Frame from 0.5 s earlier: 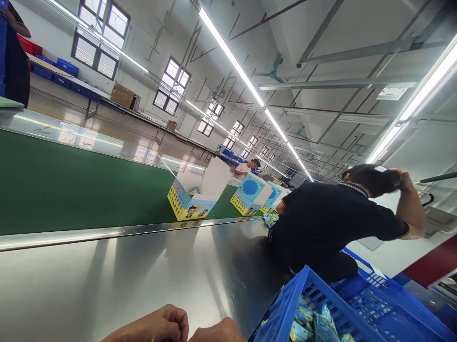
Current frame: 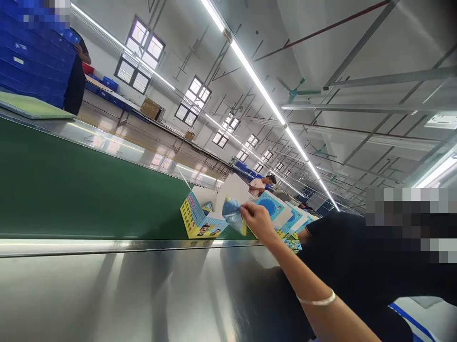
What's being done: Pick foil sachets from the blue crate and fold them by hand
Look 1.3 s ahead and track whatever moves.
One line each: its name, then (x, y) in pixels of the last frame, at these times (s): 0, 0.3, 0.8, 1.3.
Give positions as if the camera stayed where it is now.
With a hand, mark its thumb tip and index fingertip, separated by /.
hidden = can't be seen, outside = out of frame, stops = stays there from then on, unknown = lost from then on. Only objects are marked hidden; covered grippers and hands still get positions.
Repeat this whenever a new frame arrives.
blue and yellow foil sachet: (233, 214) (207, 204) stops
right hand: (237, 206)/(237, 214) (236, 199)/(236, 197) outside outside

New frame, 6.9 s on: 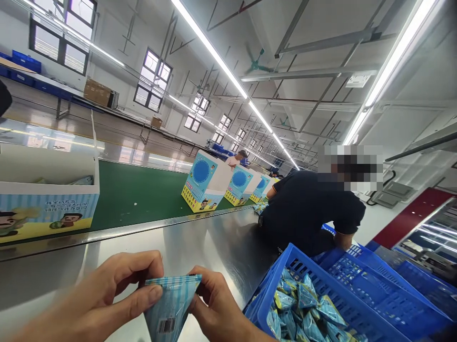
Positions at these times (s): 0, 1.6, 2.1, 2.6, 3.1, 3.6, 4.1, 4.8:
blue and yellow foil sachet: (170, 306) (211, 276) (226, 182) hidden hidden hidden hidden hidden
right hand: (182, 299)/(187, 301) (218, 263)/(217, 271) (229, 175)/(230, 178) (277, 213)/(277, 211) (338, 331)/(339, 322) (345, 321)/(351, 322) outside outside

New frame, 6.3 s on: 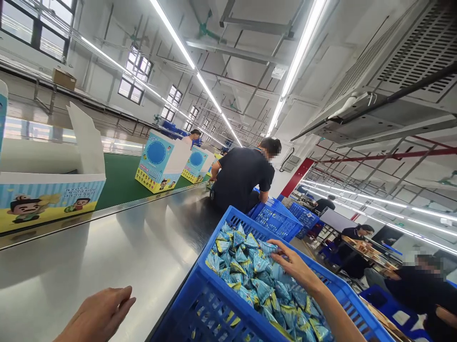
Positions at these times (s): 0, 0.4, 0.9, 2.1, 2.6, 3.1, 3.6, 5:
blue and yellow foil sachet: hidden (157, 241) (121, 214) hidden (165, 228) (177, 232) (184, 218) (194, 207)
blue and yellow foil sachet: hidden hidden (165, 228) (155, 254) (169, 252) (175, 246) (181, 240) (200, 218)
left hand: (136, 293)/(121, 310) (155, 221)/(157, 232) (113, 215)/(115, 213) unknown
right hand: (269, 253)/(265, 245) (170, 248)/(148, 226) (165, 222)/(174, 202) (163, 248)/(171, 247) (173, 244)/(177, 244) (181, 239)/(188, 237) (186, 233)/(192, 233) (202, 211)/(201, 214)

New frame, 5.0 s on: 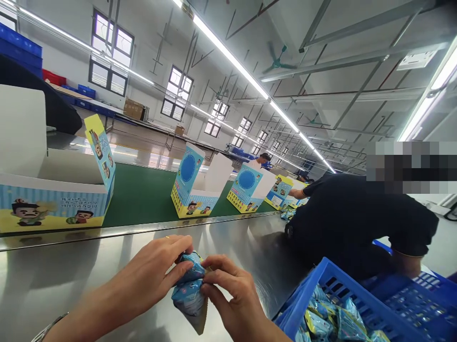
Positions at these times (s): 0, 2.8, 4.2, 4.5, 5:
blue and yellow foil sachet: hidden (329, 233) (286, 241) (284, 252) (305, 245)
blue and yellow foil sachet: hidden (339, 248) (287, 262) hidden hidden
right hand: (205, 283)/(198, 291) (337, 253)/(325, 240) (291, 254)/(269, 257) (285, 259)/(275, 266) (298, 269)/(287, 275)

